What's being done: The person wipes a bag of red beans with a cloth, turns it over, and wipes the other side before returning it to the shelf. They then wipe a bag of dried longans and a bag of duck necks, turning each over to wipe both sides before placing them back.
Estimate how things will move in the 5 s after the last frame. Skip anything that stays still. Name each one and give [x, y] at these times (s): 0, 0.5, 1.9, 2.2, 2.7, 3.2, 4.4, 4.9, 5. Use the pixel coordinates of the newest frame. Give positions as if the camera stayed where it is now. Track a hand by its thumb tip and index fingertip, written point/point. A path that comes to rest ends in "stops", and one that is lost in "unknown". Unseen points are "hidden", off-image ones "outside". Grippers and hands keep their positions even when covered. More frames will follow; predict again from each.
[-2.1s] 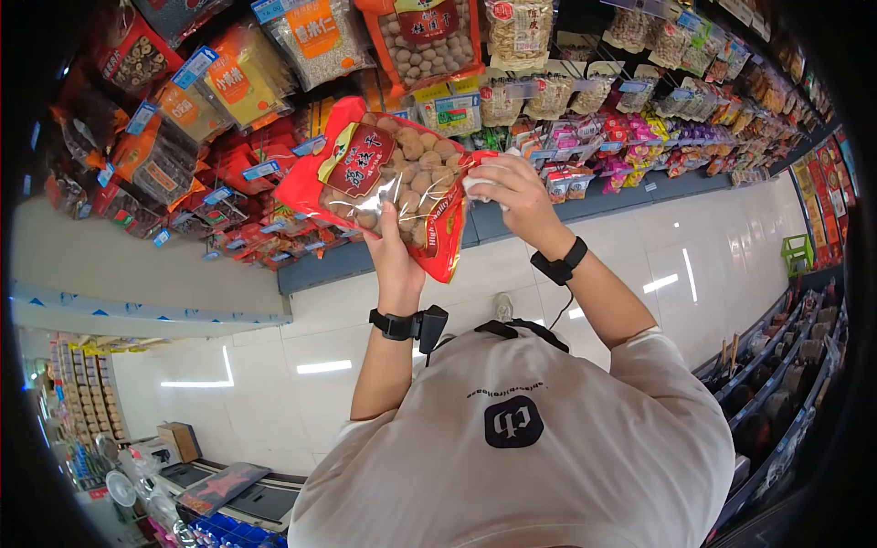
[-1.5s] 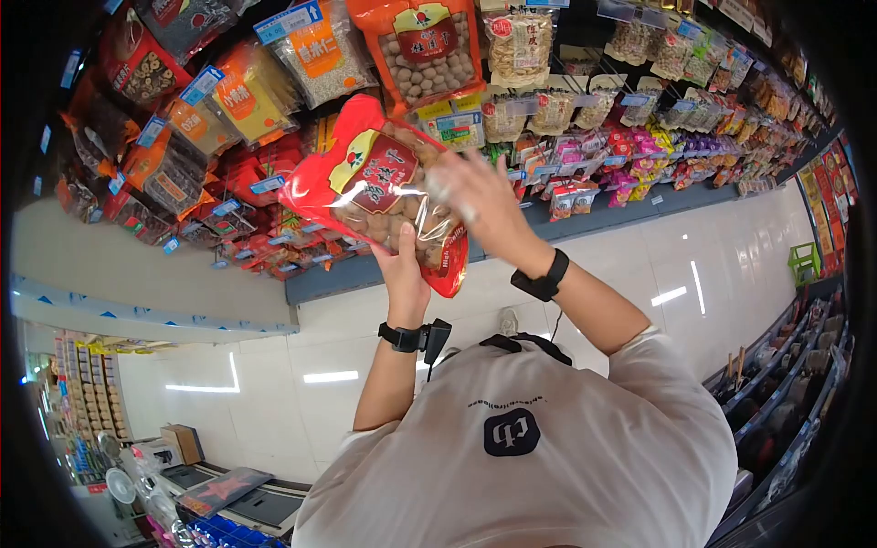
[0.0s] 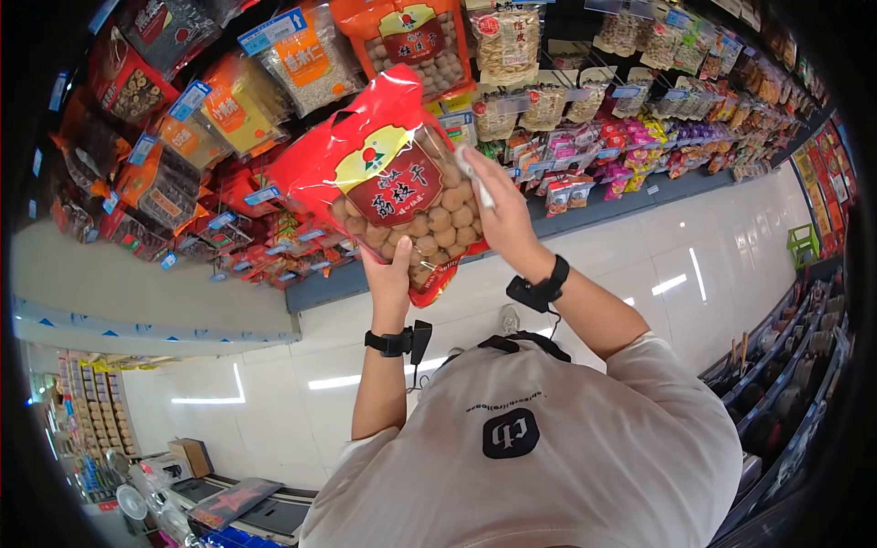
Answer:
red bag of dried lychees: [397, 185] [358, 197] [432, 205] [425, 204] [431, 202] [432, 199] [437, 209] stops
white cloth: [473, 175] [490, 203] [502, 170] [468, 157] [478, 166] [473, 173] [466, 143] [474, 132] [477, 124]
left hand: [410, 237]/[375, 217] [385, 233]/[360, 220] [428, 237]/[404, 211] [429, 240]/[408, 215] [435, 240]/[412, 216] [441, 234]/[415, 211] [442, 243]/[412, 216] stops
right hand: [478, 190]/[462, 159] [496, 197]/[490, 176] [492, 179]/[489, 148] [463, 184]/[442, 153] [482, 189]/[470, 148] [479, 193]/[462, 154] [479, 169]/[453, 143] [491, 152]/[461, 122] [492, 151]/[464, 116]

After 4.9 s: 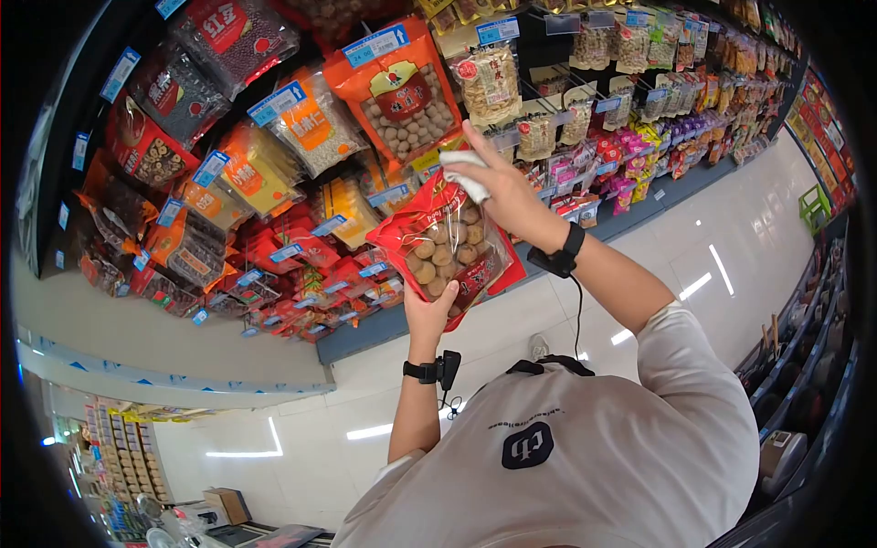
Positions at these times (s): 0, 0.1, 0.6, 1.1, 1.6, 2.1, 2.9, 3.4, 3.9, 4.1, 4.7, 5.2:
red bag of dried lychees: [447, 249] [450, 250] [441, 241] [423, 228] [407, 222] [425, 210] [479, 244] [453, 214] [445, 212] [446, 215] [452, 209] [456, 215]
white cloth: [463, 174] [465, 167] [467, 201] [476, 210] [529, 210] [522, 199] [497, 177] [440, 247] [427, 251] [444, 193] [426, 217] [411, 203]
left hand: [455, 282]/[423, 261] [456, 283]/[426, 262] [449, 279]/[428, 259] [431, 266]/[412, 251] [396, 255]/[406, 237] [424, 255]/[463, 244] [479, 297]/[454, 244] [473, 270]/[443, 242] [463, 262]/[441, 240] [475, 263]/[451, 237] [472, 264]/[449, 240] [478, 270]/[457, 247]
right hand: [481, 189]/[449, 167] [483, 189]/[452, 162] [485, 220]/[453, 181] [502, 222]/[466, 190] [544, 198]/[542, 185] [487, 213]/[491, 180] [498, 205]/[481, 172] [454, 253]/[429, 233] [445, 258]/[416, 249] [460, 215]/[437, 186] [455, 228]/[417, 205] [434, 216]/[400, 194]

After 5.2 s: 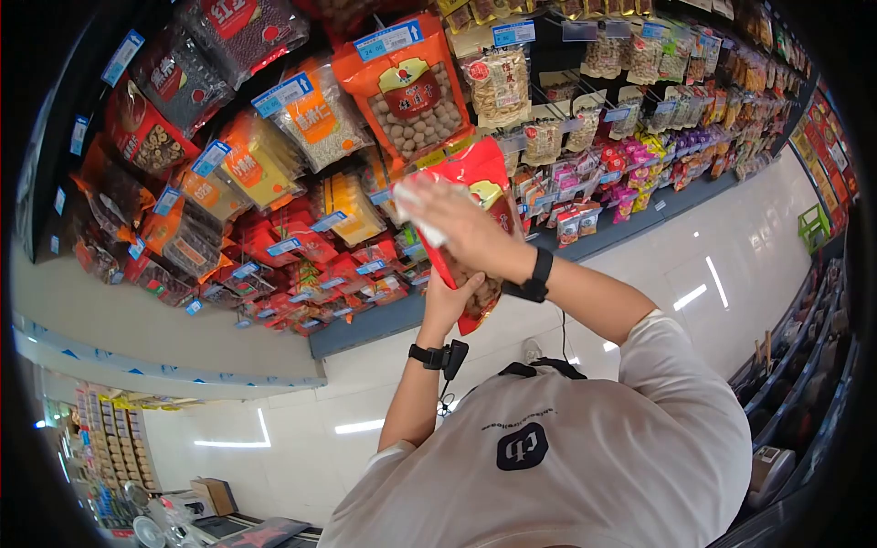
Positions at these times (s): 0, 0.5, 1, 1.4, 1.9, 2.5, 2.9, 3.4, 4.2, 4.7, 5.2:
red bag of dried lychees: [460, 219] [457, 224] [445, 224] [444, 222] [440, 225] [460, 233] [462, 232] [447, 213] [517, 169] [453, 199] [375, 221]
white cloth: [417, 205] [422, 230] [495, 186] [501, 180] [494, 204] [490, 141] [499, 145] [500, 194] [524, 173] [538, 161] [416, 231]
left hand: [480, 276]/[460, 251] [477, 283]/[454, 257] [466, 280]/[443, 253] [460, 282]/[440, 253] [459, 280]/[436, 253] [463, 285]/[446, 262] [465, 285]/[445, 260] [463, 263]/[440, 242] [487, 219]/[442, 179] [453, 258]/[447, 241] [395, 268]/[391, 251]
right hand: [439, 220]/[407, 196] [444, 234]/[412, 217] [496, 211]/[484, 180] [507, 193]/[502, 168] [496, 223]/[484, 193] [502, 162]/[479, 138] [501, 178]/[478, 153] [520, 219]/[501, 186] [546, 177]/[539, 162] [530, 158]/[528, 144] [428, 262]/[401, 243]

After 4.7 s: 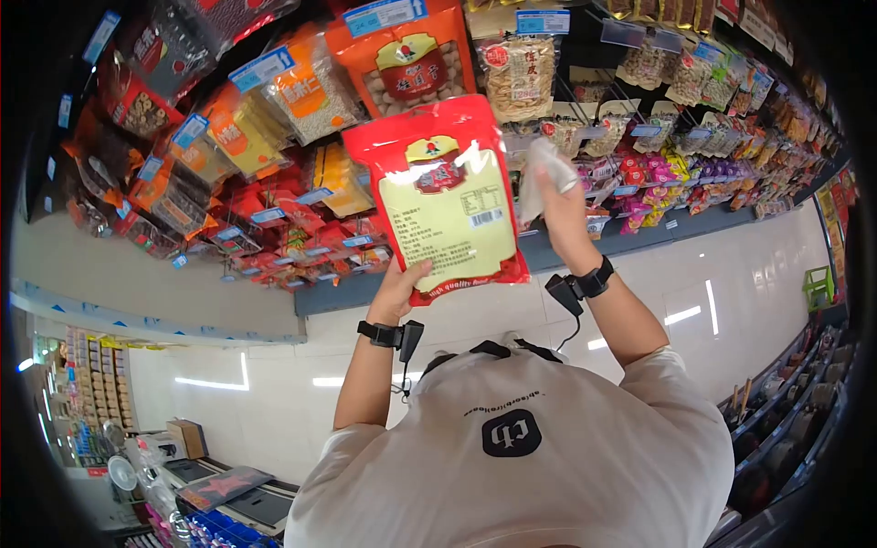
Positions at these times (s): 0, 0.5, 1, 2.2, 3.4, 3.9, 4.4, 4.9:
red bag of dried lychees: [441, 199] [354, 211] [346, 232] [407, 243] [411, 239] [411, 236] [394, 239] [407, 235]
white cloth: [543, 175] [390, 235] [386, 259] [457, 343] [491, 269] [484, 281] [475, 270] [532, 219]
left hand: [430, 264]/[428, 242] [368, 264]/[368, 244] [350, 275]/[355, 255] [426, 315]/[412, 285] [401, 282]/[421, 264] [407, 279]/[425, 258] [410, 300]/[410, 269] [415, 316]/[416, 273]
right hand: [533, 172]/[536, 153] [399, 270]/[371, 247] [391, 277]/[374, 249] [474, 326]/[450, 311] [497, 300]/[476, 296] [491, 301]/[467, 297] [495, 268]/[460, 263] [541, 222]/[523, 208]

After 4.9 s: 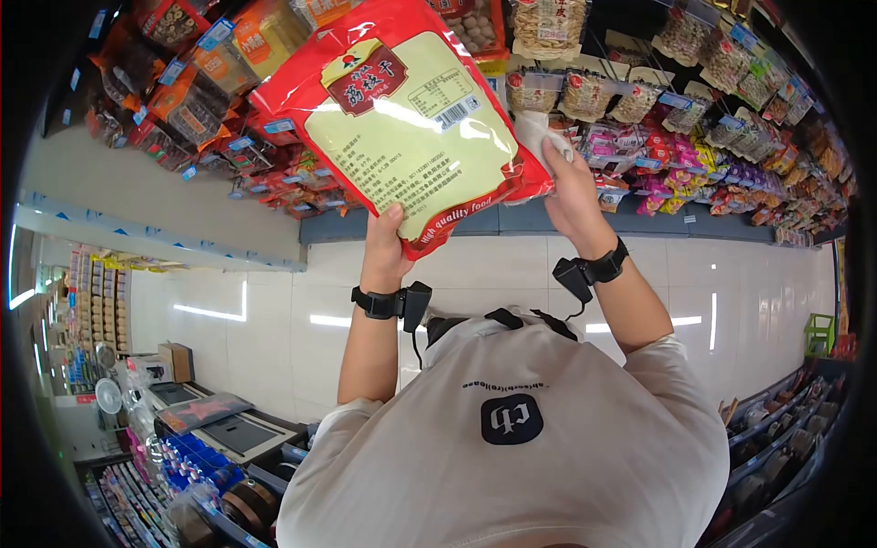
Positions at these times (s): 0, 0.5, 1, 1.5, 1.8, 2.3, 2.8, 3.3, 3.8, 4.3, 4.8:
red bag of dried lychees: [404, 126] [418, 112] [452, 120] [452, 194] [473, 197] [449, 187] [449, 169] [453, 174] [449, 168] [454, 151] [447, 152]
white cloth: [539, 137] [517, 198] [565, 164] [527, 159] [496, 156] [561, 107] [460, 175] [520, 109] [509, 136] [460, 178] [496, 81]
left hand: [397, 206]/[409, 171] [431, 199]/[436, 162] [438, 200]/[441, 195] [478, 215]/[443, 123] [479, 231]/[452, 151] [449, 194]/[405, 160] [454, 178]/[413, 154] [455, 192]/[407, 162] [432, 176]/[393, 160] [429, 162]/[390, 147] [442, 154]/[394, 136]
right hand: [547, 139]/[532, 127] [530, 163]/[505, 140] [527, 147]/[532, 116] [488, 196]/[489, 140] [486, 217]/[473, 153] [537, 131]/[537, 99] [485, 179]/[456, 155] [526, 135]/[508, 107] [512, 162]/[503, 121] [489, 180]/[463, 160] [487, 116]/[470, 81]

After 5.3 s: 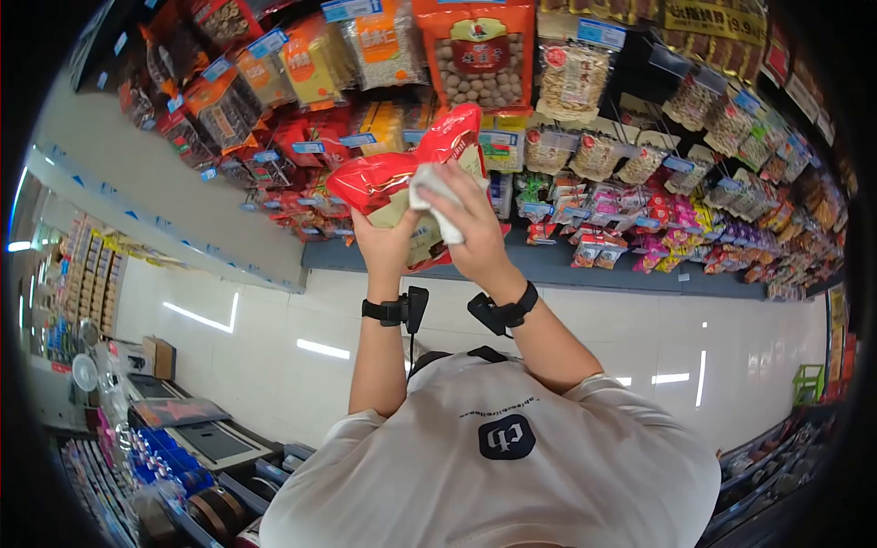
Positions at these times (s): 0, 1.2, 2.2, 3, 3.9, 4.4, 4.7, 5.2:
red bag of dried lychees: [418, 189] [380, 136] [462, 207] [450, 156] [449, 165] [442, 167] [443, 154] [445, 157]
white cloth: [434, 199] [471, 192] [500, 172] [450, 136] [432, 137] [426, 142] [424, 172] [474, 141]
left hand: [420, 204]/[377, 181] [315, 156]/[334, 141] [447, 249]/[439, 182] [435, 197]/[427, 167] [436, 207]/[425, 179] [426, 212]/[417, 185] [426, 205]/[419, 184] [432, 200]/[424, 182]
right hand: [456, 209]/[435, 179] [476, 168]/[473, 157] [485, 194]/[484, 167] [445, 161]/[428, 132] [456, 162]/[424, 124] [456, 156]/[434, 121] [438, 177]/[424, 152] [459, 173]/[445, 142]

